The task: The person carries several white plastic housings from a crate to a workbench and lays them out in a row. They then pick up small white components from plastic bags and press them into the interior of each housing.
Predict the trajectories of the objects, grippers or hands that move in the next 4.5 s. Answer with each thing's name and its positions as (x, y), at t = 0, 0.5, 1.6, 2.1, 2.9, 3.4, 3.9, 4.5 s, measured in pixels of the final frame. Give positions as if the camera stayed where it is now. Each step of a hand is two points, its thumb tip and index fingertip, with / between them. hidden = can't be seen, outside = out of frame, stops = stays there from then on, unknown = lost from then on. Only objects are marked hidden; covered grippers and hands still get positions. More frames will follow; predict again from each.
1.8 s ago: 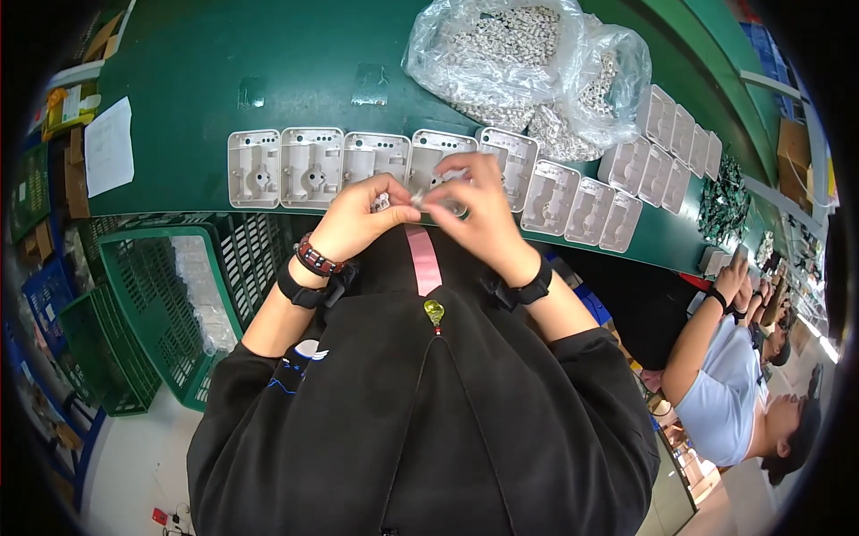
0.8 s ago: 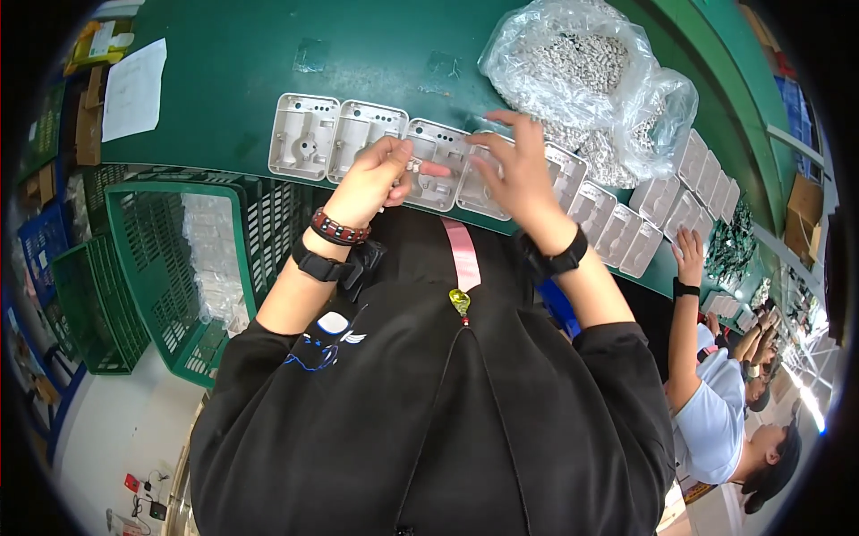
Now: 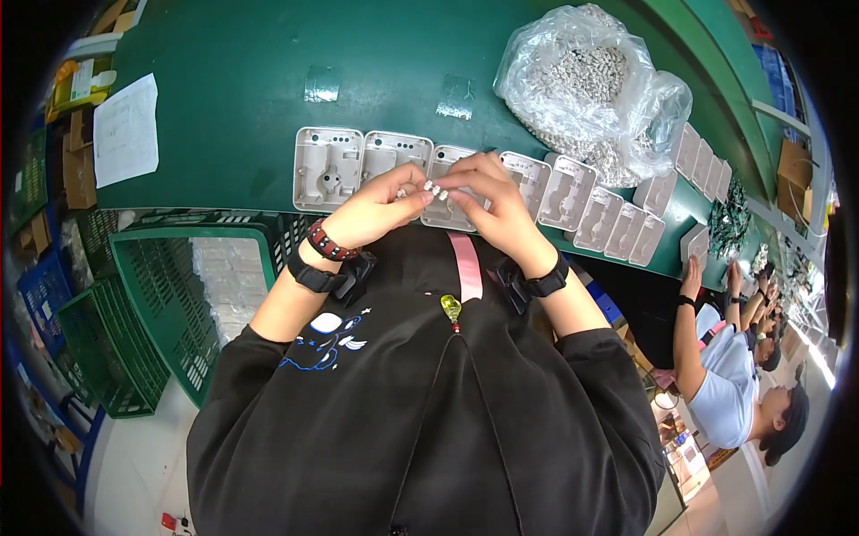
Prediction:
handful of small white buttons: (429, 189) (406, 187) (345, 186) (359, 181) (342, 192) (320, 196) (299, 200) (312, 166)
left hand: (432, 196)/(426, 199) (416, 192)/(414, 183) (358, 183)/(363, 179) (360, 186)/(361, 169) (364, 197)/(359, 188) (276, 158)/(306, 161) (274, 150)/(311, 154) (298, 128)/(308, 132)
right hand: (455, 192)/(451, 184) (466, 178)/(471, 173) (478, 164)/(477, 159) (475, 176)/(473, 157) (403, 193)/(404, 188) (417, 148)/(420, 146) (405, 154)/(401, 143) (325, 180)/(330, 156)

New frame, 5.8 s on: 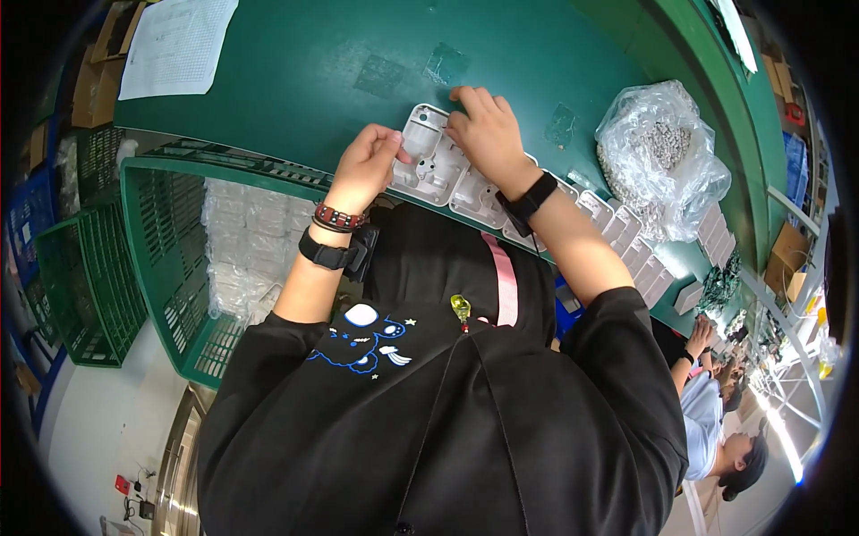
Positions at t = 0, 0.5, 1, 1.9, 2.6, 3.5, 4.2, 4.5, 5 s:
handful of small white buttons: hidden (386, 152) (396, 152) (670, 162) hidden hidden hidden hidden hidden
left hand: (400, 137)/(402, 143) (381, 123)/(393, 128) (394, 128)/(407, 123) (677, 156)/(678, 156) (677, 146)/(665, 115) (647, 214)/(642, 210) (680, 270)/(682, 273) (687, 264)/(687, 277) (674, 311)/(677, 300)
right hand: (457, 129)/(461, 125) (459, 132)/(458, 126) (454, 153)/(452, 127) (616, 294)/(624, 286) (626, 267)/(632, 260) (680, 170)/(682, 168) (700, 317)/(712, 313) (712, 326)/(717, 312) (698, 307)/(685, 281)

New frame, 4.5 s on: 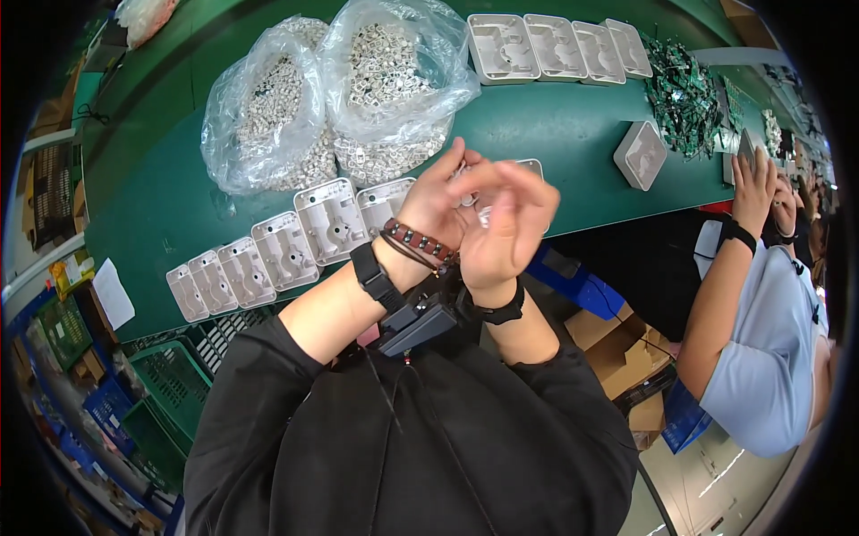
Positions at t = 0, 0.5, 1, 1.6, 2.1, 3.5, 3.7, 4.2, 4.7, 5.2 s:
handful of small white components: (476, 204) (490, 212) (456, 212) hidden hidden (416, 236) (409, 238) (391, 241) (371, 244) (354, 251)
left hand: (442, 144)/(469, 156) (488, 225)/(486, 204) (458, 216)/(452, 203) (492, 229)/(500, 208) (485, 223)/(499, 199) (432, 245)/(436, 232) (430, 235)/(439, 212) (421, 217)/(428, 202) (354, 209)/(392, 220) (380, 243)/(377, 221)
right hand: (507, 194)/(492, 159) (536, 175)/(477, 164) (471, 208)/(467, 198) (529, 174)/(529, 172) (512, 178)/(507, 178) (453, 227)/(449, 216) (457, 183)/(453, 181) (450, 195)/(431, 189) (373, 246)/(368, 233) (391, 196)/(389, 192)

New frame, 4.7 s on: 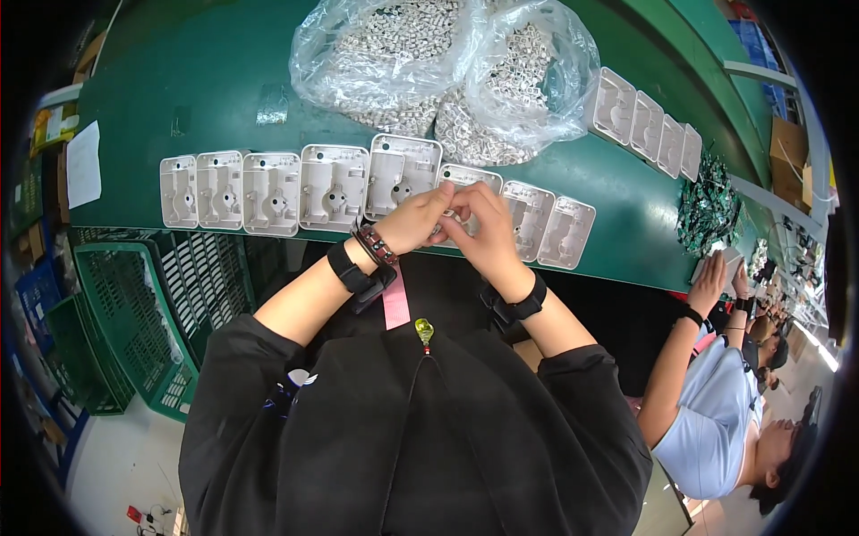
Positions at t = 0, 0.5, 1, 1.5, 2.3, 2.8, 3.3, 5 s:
handful of small white components: (446, 221) (423, 220) (401, 219) (401, 195) hidden hidden hidden (321, 198)
left hand: (453, 181)/(470, 206) (436, 220)/(441, 197) (408, 172)/(436, 186) (386, 169)/(397, 207) (379, 196)/(381, 179) (339, 196)/(342, 187) (332, 194)/(338, 191) (310, 189)/(315, 210)
right hand: (445, 223)/(449, 209) (467, 180)/(467, 176) (433, 206)/(424, 190) (410, 191)/(415, 187) (419, 150)/(406, 146) (418, 154)/(403, 148) (423, 157)/(411, 152) (327, 198)/(333, 181)

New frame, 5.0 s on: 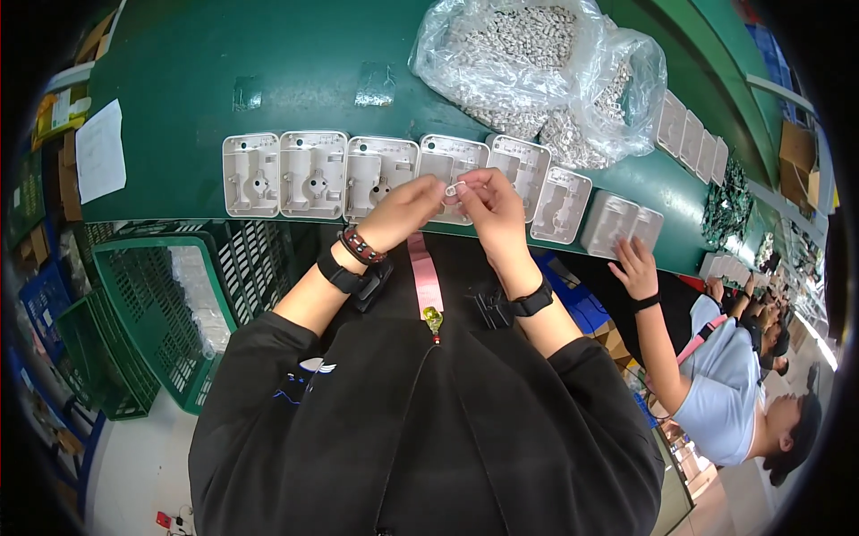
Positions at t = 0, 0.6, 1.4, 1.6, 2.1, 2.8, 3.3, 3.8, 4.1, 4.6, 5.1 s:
handful of small white components: (447, 192) hidden hidden (403, 189) hidden hidden hidden hidden hidden hidden (270, 194)
left hand: (436, 182)/(438, 202) (416, 173)/(422, 190) (405, 180)/(408, 190) (396, 177)/(397, 190) (359, 170)/(371, 172) (362, 180)/(375, 171) (309, 147)/(350, 165) (307, 163)/(312, 191) (293, 173)/(295, 199) (304, 178)/(314, 193) (259, 154)/(294, 162)
right hand: (457, 192)/(461, 176) (467, 155)/(466, 152) (425, 179)/(420, 165) (397, 198)/(399, 184) (390, 153)/(388, 148) (391, 149)/(375, 146) (333, 194)/(329, 181) (316, 171)/(319, 163) (303, 171)/(303, 161) (318, 144)/(320, 142) (302, 156)/(288, 148)

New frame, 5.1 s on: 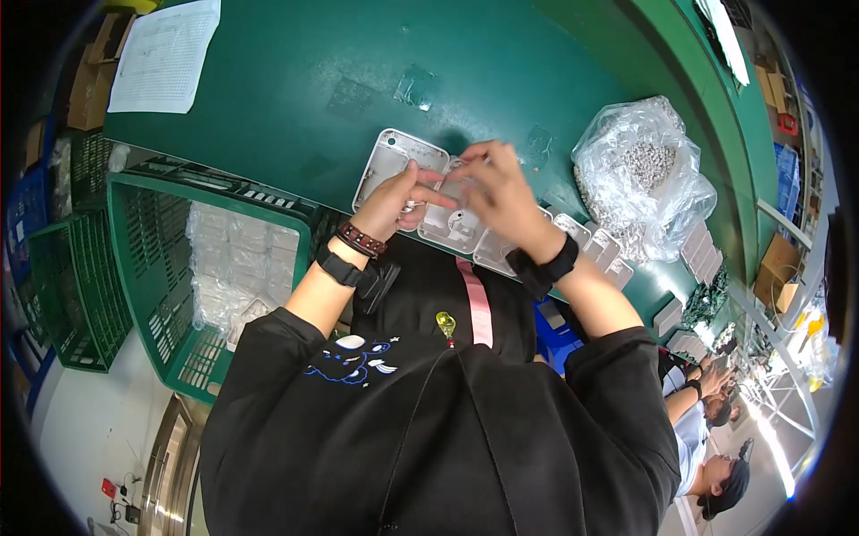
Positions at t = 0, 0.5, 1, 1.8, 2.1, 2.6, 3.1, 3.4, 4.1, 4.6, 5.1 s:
white plastic housing: (396, 167) (396, 167) (396, 167) (396, 167) (406, 182) (385, 177) (429, 188) (519, 246) (543, 257) (579, 263) (602, 266)
white plastic housing: (454, 214) (454, 214) (454, 214) (454, 214) (454, 214) (434, 197) (489, 216) (553, 258) (587, 268) (614, 275) (623, 276)
white plastic housing: (499, 245) (499, 245) (499, 245) (499, 245) (499, 245) (489, 225) (526, 242) (582, 271) (610, 275) (633, 282) (650, 288)
white plastic housing: (570, 239) (570, 239) (570, 239) (570, 239) (570, 239) (551, 248) (583, 265) (624, 285) (643, 283) (660, 288) (669, 294)
white plastic housing: (600, 252) (600, 252) (600, 252) (600, 252) (597, 255) (592, 260) (618, 279) (649, 291) (666, 285) (680, 287) (686, 298)
white plastic housing: (617, 275) (617, 275) (617, 275) (617, 275) (605, 275) (591, 276) (609, 287) (641, 292) (671, 279) (688, 294) (698, 308)
left hand: (414, 161)/(443, 184) (408, 162)/(430, 186) (395, 172)/(404, 190) (378, 166)/(370, 157) (376, 167)/(365, 160) (355, 153)/(343, 152) (405, 167)/(389, 162) (493, 229)/(484, 224) (523, 242)/(510, 239) (560, 251)/(551, 248) (586, 250)/(577, 248)
right hand: (467, 189)/(460, 176) (428, 198)/(431, 189) (409, 191)/(412, 179) (420, 153)/(406, 144) (553, 141)/(544, 124) (599, 270)/(616, 273) (612, 288)/(629, 281) (647, 285)/(656, 291) (667, 274)/(678, 280) (679, 278)/(691, 285) (650, 286)/(667, 287)

